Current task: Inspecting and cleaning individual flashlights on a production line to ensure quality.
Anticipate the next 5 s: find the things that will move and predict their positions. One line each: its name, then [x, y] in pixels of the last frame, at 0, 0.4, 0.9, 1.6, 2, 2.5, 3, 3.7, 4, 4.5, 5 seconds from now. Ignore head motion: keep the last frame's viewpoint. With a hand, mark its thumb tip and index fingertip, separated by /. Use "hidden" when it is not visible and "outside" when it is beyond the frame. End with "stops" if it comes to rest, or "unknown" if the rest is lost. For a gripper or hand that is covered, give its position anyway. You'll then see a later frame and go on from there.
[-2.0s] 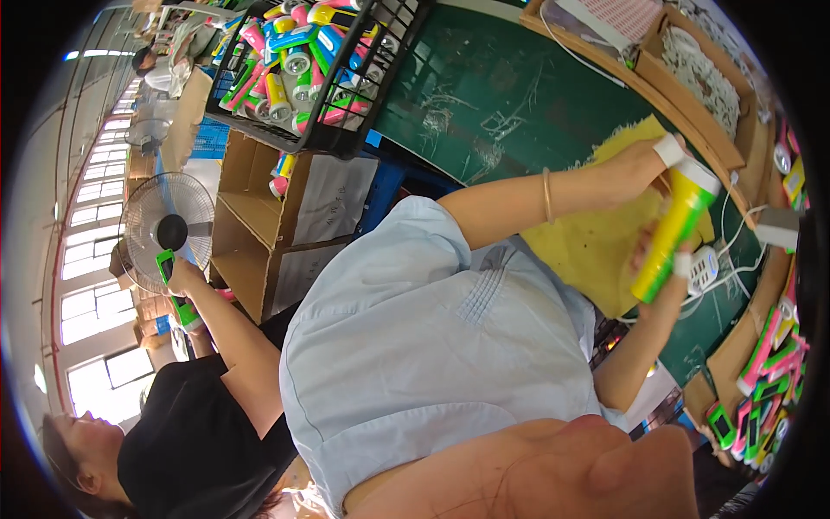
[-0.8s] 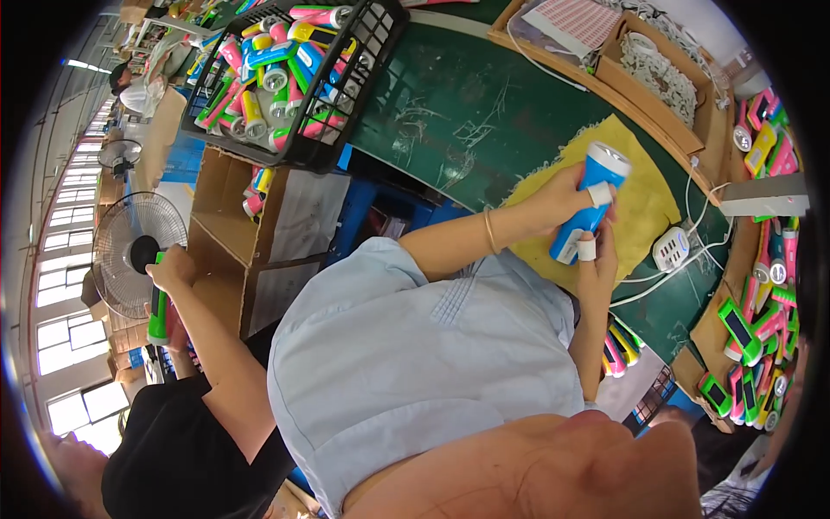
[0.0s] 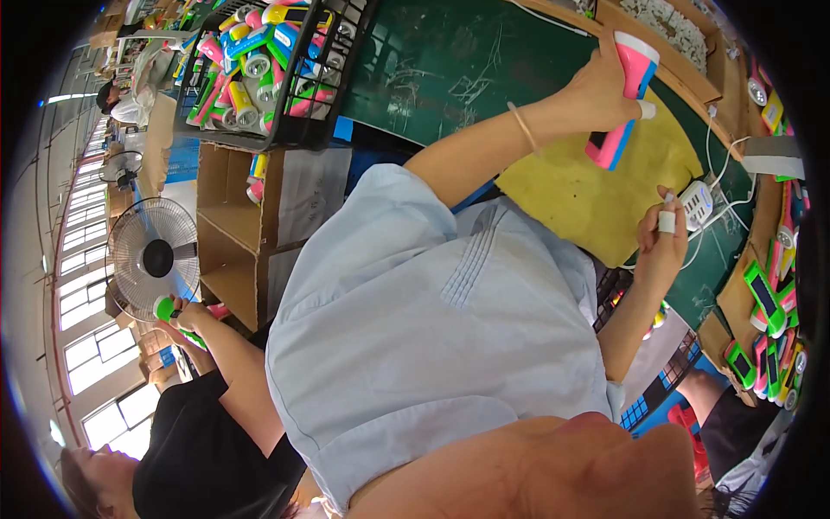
blue and pink flashlight: [624, 104] [616, 113] [577, 127] [294, 154] [240, 266] hidden hidden hidden hidden hidden hidden
pink and green flashlight: outside outside outside outside outside outside outside [607, 152] [637, 136] [627, 96] [626, 147]
white USB charging cable: [669, 202] [664, 200] [640, 188] [645, 186] [638, 185] [646, 193] [647, 162] [637, 184] [649, 264] [669, 201] [642, 174]
left hand: [647, 120]/[607, 45] [636, 105]/[625, 83] [601, 123]/[591, 102] [309, 141]/[300, 108] [217, 225]/[200, 241] outside outside [630, 134]/[627, 131] [660, 108]/[659, 120] [626, 92]/[607, 46] [650, 116]/[651, 126]
right hand: [667, 203]/[662, 185] [663, 205]/[658, 187] [638, 192]/[637, 179] [640, 186]/[641, 175] [639, 190]/[636, 180] [642, 202]/[645, 186] [643, 173]/[636, 151] [622, 195]/[621, 176] [617, 203]/[616, 188] [669, 208]/[661, 189] [647, 185]/[650, 174]

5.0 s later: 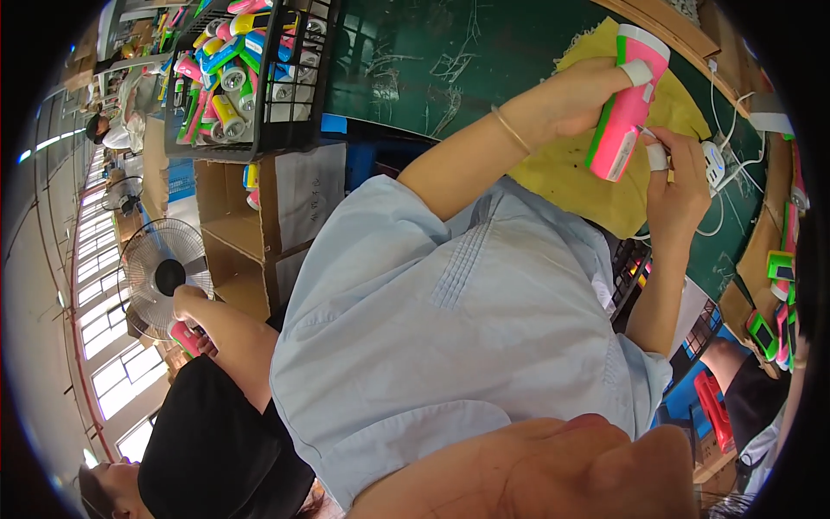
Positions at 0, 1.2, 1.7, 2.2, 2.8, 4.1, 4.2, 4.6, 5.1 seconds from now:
pink and green flashlight: [626, 106] [605, 116] [616, 130] [610, 135] [609, 136] [615, 135] [615, 127] [623, 124] [634, 128]
white USB charging cable: [647, 135] [636, 166] [688, 149] [659, 147] [650, 149] [648, 137] [649, 132] [651, 134] [651, 141]
left hand: [648, 70]/[650, 81] [623, 84]/[629, 83] [639, 137]/[639, 93] [638, 128]/[632, 114] [637, 126]/[631, 109] [629, 154]/[633, 111] [624, 151]/[628, 102] [631, 151]/[633, 98] [642, 158]/[636, 99]
right hand: [654, 146]/[656, 134] [640, 170]/[624, 164] [688, 165]/[672, 152] [657, 164]/[648, 160] [650, 162]/[640, 164] [654, 149]/[657, 152] [654, 144]/[656, 148] [652, 142]/[653, 140] [655, 142]/[657, 138]

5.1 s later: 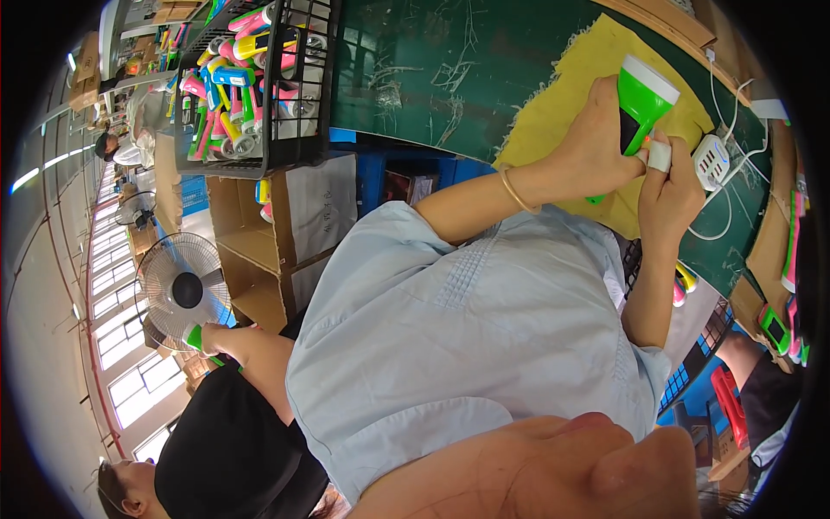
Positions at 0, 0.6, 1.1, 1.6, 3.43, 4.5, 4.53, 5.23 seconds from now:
pink and green flashlight: [633, 126] [625, 109] [607, 102] hidden hidden hidden hidden hidden
pink and yellow flashlight: hidden hidden hidden outside [627, 87] [612, 170] [613, 170] [625, 114]
white USB charging cable: [651, 138] [656, 131] [691, 205] [681, 231] [667, 229] [647, 90] [648, 90] [655, 146]
left hand: [643, 156]/[634, 96] [608, 56]/[642, 65] [560, 14]/[633, 73] outside [663, 117]/[633, 72] [638, 191]/[638, 170] [637, 187]/[637, 165] [646, 80]/[649, 92]
right hand: [655, 138]/[658, 134] [624, 157]/[632, 140] [623, 120]/[610, 108] [799, 239]/[800, 250] [714, 132]/[691, 113] [653, 112]/[644, 112] [654, 108]/[644, 109] [645, 158]/[643, 144]

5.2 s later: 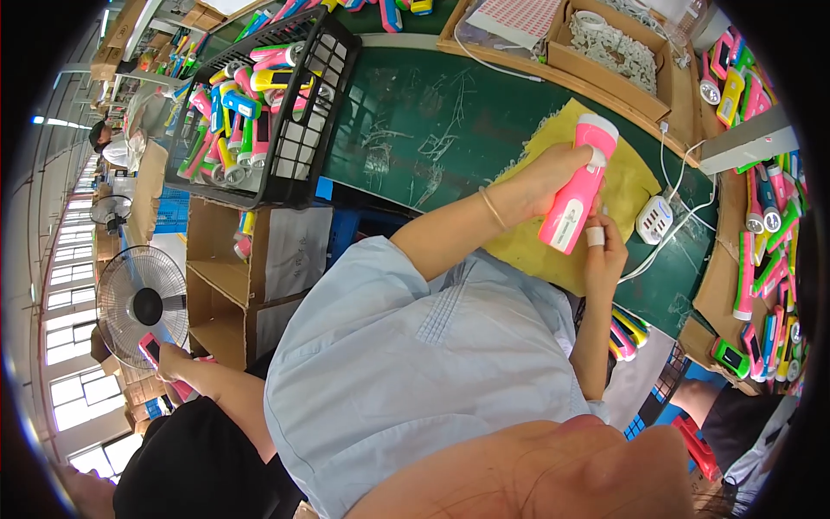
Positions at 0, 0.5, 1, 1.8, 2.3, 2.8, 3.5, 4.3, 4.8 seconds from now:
pink and yellow flashlight: [578, 186] [572, 186] [547, 165] [583, 198] [605, 201] [572, 223] [555, 220] [559, 192] [563, 183]
white USB charging cable: [604, 213] [623, 224] [617, 219] [606, 258] [588, 217] [643, 162] [611, 159] [606, 211] [594, 191]
left hand: [599, 156]/[602, 166] [606, 177]/[592, 147] [591, 134]/[584, 121] [513, 105]/[577, 130] [545, 132]/[592, 147] [596, 240]/[596, 208] [586, 274]/[591, 242] [590, 234]/[581, 186] [585, 212]/[565, 167]
right hand: [595, 224]/[594, 212] [621, 233]/[624, 208] [621, 224]/[618, 212] [542, 288]/[537, 275] [567, 217]/[581, 199] [636, 182]/[622, 166] [607, 198]/[598, 189] [610, 214]/[605, 214] [596, 202]/[598, 193]

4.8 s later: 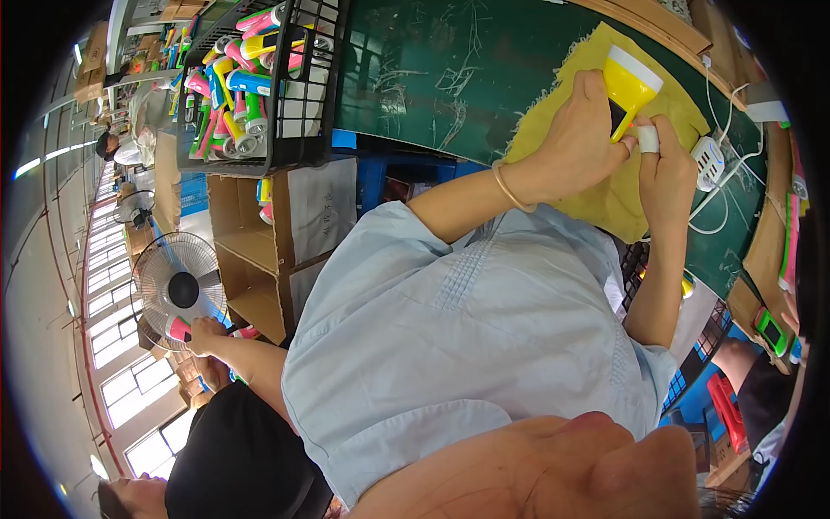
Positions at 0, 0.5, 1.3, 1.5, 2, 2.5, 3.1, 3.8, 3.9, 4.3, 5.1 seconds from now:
pink and yellow flashlight: [620, 114] [615, 104] [617, 149] [617, 110] [636, 104] [789, 281] stops
blue and pink flashlight: hidden hidden hidden hidden hidden outside [621, 148] [623, 95] [621, 97] [611, 48] [601, 99]
white USB charging cable: [641, 126] [687, 130] [667, 106] [649, 241] [696, 223] [680, 220] [679, 221] [655, 177] [654, 178] [671, 163] [585, 206]
left hand: [631, 149]/[605, 97] [622, 133]/[601, 84] [616, 167]/[614, 126] [630, 112]/[634, 74] [602, 69]/[617, 49] outside [587, 162]/[596, 127] [645, 59]/[645, 69] [644, 69]/[638, 67] [640, 55]/[596, 12] [570, 23]/[623, 54]
right hand: [644, 138]/[645, 128] [686, 152]/[676, 128] [663, 128]/[650, 110] [640, 152]/[620, 128] [644, 156]/[650, 153] [769, 236]/[766, 212] [606, 157]/[616, 137] [656, 178]/[645, 160] [655, 178]/[641, 166] [672, 170]/[670, 156] [601, 210]/[590, 185]

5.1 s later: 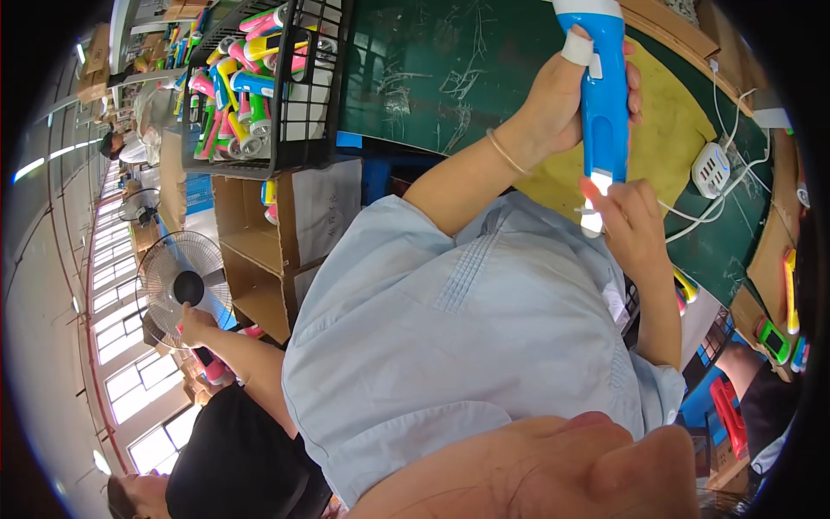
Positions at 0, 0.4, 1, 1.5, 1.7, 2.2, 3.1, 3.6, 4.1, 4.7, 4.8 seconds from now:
blue and pink flashlight: [603, 104] [634, 209] [595, 147] [606, 142] [606, 139] [581, 100] [602, 127] [794, 253] [792, 297] stops
blue flashlight with white rim: hidden hidden hidden hidden hidden hidden hidden hidden outside [602, 153] [596, 134]
white USB charging cable: [586, 211] [700, 218] [641, 168] [640, 146] [636, 142] [670, 234] [685, 222] [680, 231] [681, 144] [671, 233] [652, 167]
left hand: [571, 26]/[626, 57] [625, 239]/[657, 179] [626, 166]/[605, 115] [629, 182]/[615, 98] [621, 165]/[608, 96] [612, 100]/[604, 71] [543, 33]/[620, 92] outside outside [605, 141]/[610, 114] [609, 114]/[616, 114]
right hand: [602, 216]/[591, 192] [593, 192]/[615, 149] [643, 173]/[633, 177] [648, 159]/[644, 153] [638, 153]/[646, 160] [722, 206]/[729, 167] [611, 141]/[599, 131] [779, 248]/[778, 252] [673, 157]/[650, 132] [598, 167]/[602, 143] [621, 166]/[614, 149]

